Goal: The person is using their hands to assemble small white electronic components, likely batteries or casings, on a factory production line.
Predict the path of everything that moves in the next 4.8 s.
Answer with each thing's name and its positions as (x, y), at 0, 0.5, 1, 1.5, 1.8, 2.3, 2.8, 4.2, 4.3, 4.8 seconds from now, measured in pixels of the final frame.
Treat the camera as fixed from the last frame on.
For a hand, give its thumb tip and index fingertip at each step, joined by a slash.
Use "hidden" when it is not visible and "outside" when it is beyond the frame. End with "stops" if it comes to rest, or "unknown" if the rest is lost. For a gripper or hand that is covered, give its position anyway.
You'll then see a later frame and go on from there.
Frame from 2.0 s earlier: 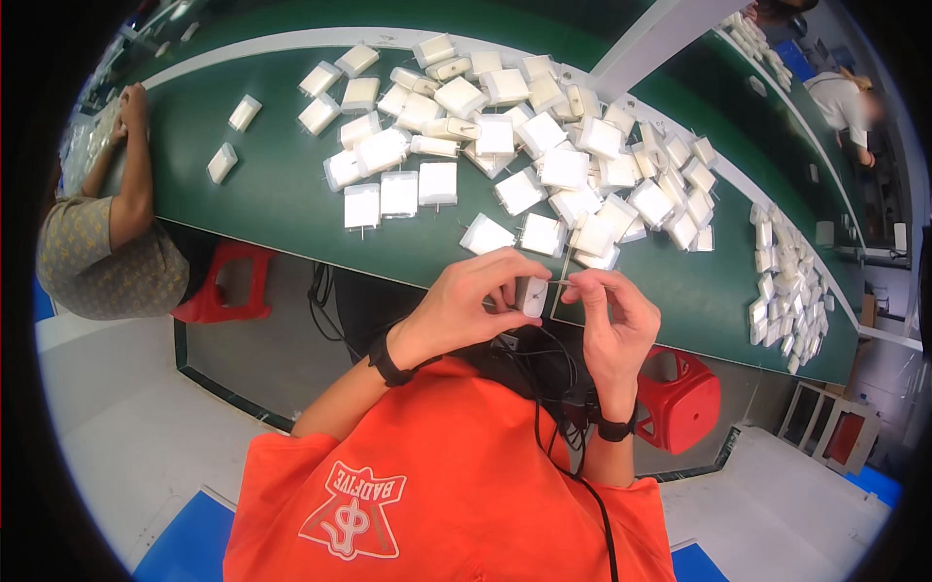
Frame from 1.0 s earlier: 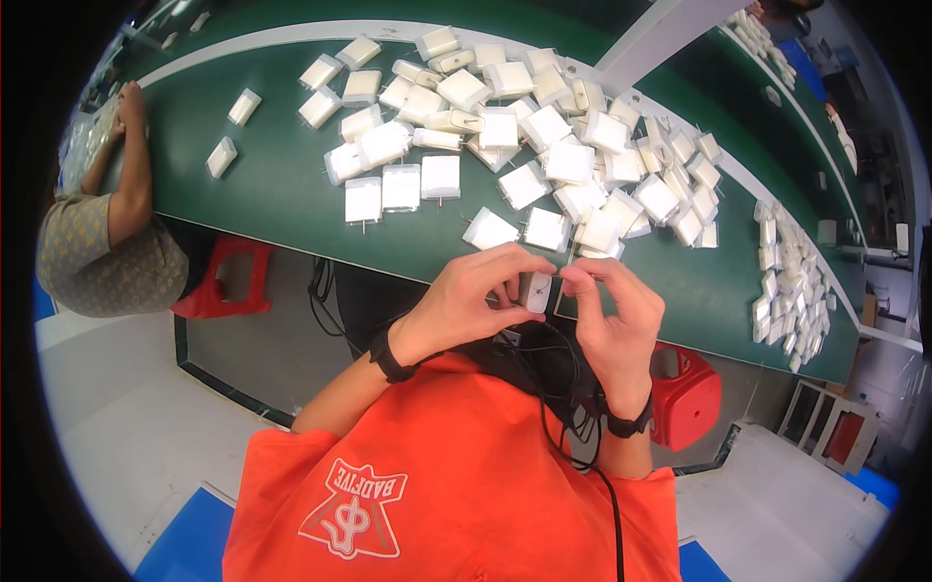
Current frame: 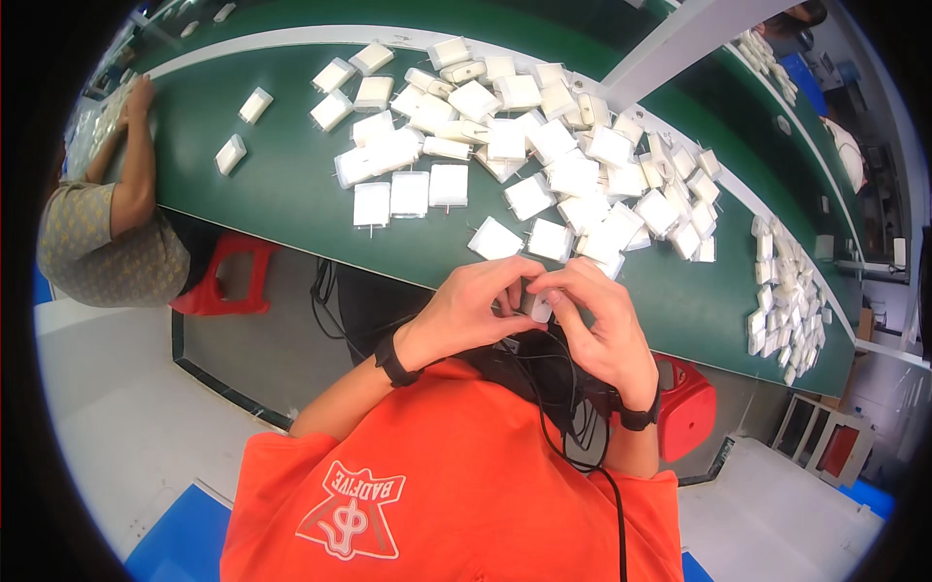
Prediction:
right hand: (556, 299)/(541, 287) (544, 305)/(553, 295) (548, 296)/(557, 287) (573, 283)/(579, 277) (541, 310)/(545, 298) (542, 309)/(550, 297) (544, 297)/(553, 288) (553, 292)/(555, 286) (552, 292)/(554, 287) (602, 281)/(587, 275)

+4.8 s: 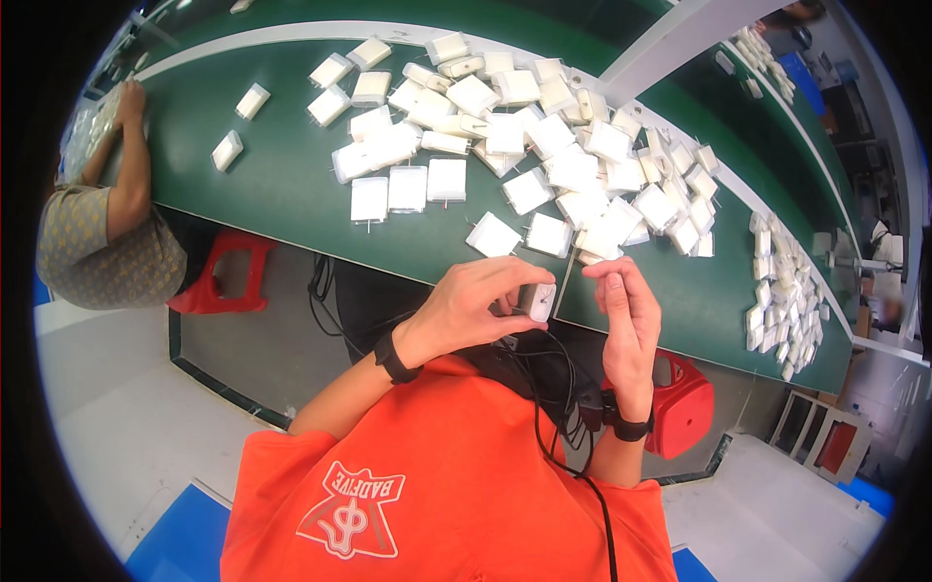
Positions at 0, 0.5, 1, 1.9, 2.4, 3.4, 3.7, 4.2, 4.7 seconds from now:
white charger block: (537, 301) (538, 302) (536, 302) (539, 299) (542, 304) (541, 303) (543, 303) (537, 302) (552, 320)
thin metal pick tool: hidden (571, 289) (570, 286) (563, 275) (584, 290) (565, 287) (581, 284) (606, 278) (612, 287)
right hand: (601, 276)/(586, 270) (587, 282)/(582, 280) (589, 279)/(582, 280) (571, 256)/(568, 264) (599, 280)/(593, 288) (578, 279)/(575, 287) (556, 275)/(558, 277) (633, 261)/(616, 272) (649, 273)/(630, 284)

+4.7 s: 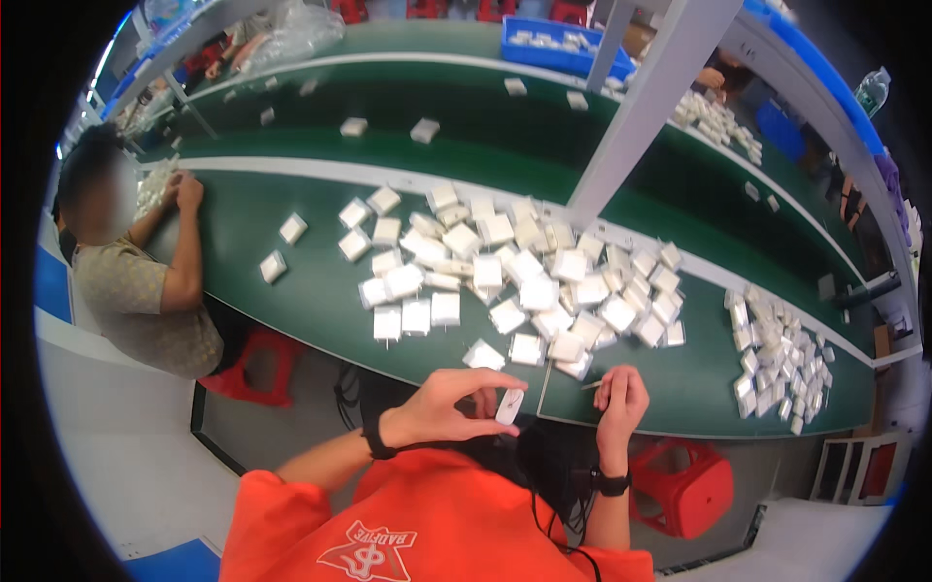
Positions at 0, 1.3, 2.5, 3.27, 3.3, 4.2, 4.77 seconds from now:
white charger block: (508, 406) (561, 169) stops
white charger block: (424, 131) (451, 137) (514, 395) (522, 386) (522, 386) (511, 396) (510, 399)
left hand: (509, 428)/(518, 383) (448, 154)/(447, 135) (502, 410)/(517, 378) (526, 414)/(533, 386) (525, 415)/(535, 384) (524, 417)/(513, 409) (520, 415)/(514, 408)
right hand: (624, 369)/(608, 380) (596, 367)/(585, 376) (569, 392)/(561, 405) (535, 399)/(547, 391) (536, 399)/(547, 391) (539, 395)/(546, 391) (531, 391)/(541, 384)

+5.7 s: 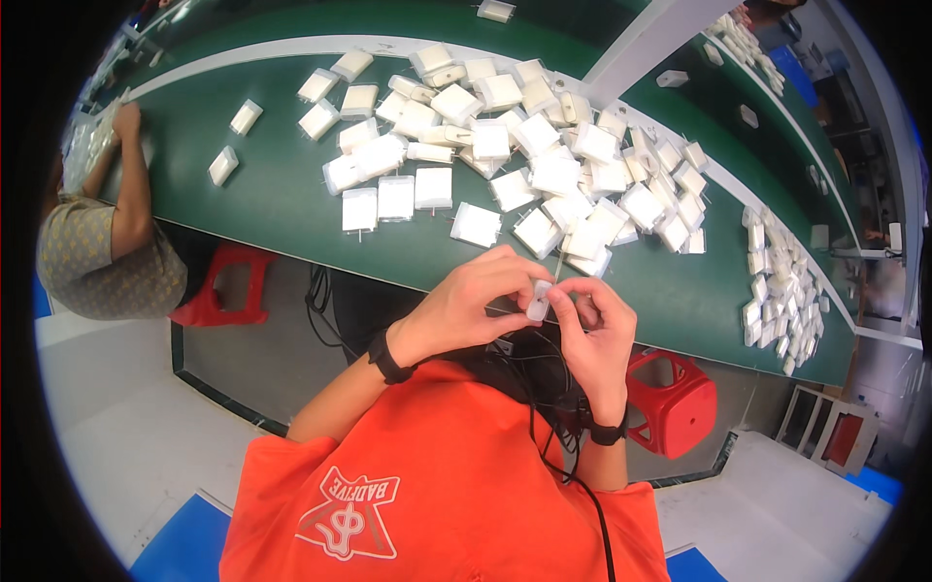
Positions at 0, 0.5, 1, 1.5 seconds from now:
left hand: (528, 319)/(526, 300) (533, 323)/(553, 278) (531, 323)/(546, 279) (531, 324)/(544, 280)
right hand: (551, 293)/(559, 291) (579, 278)/(571, 283) stops

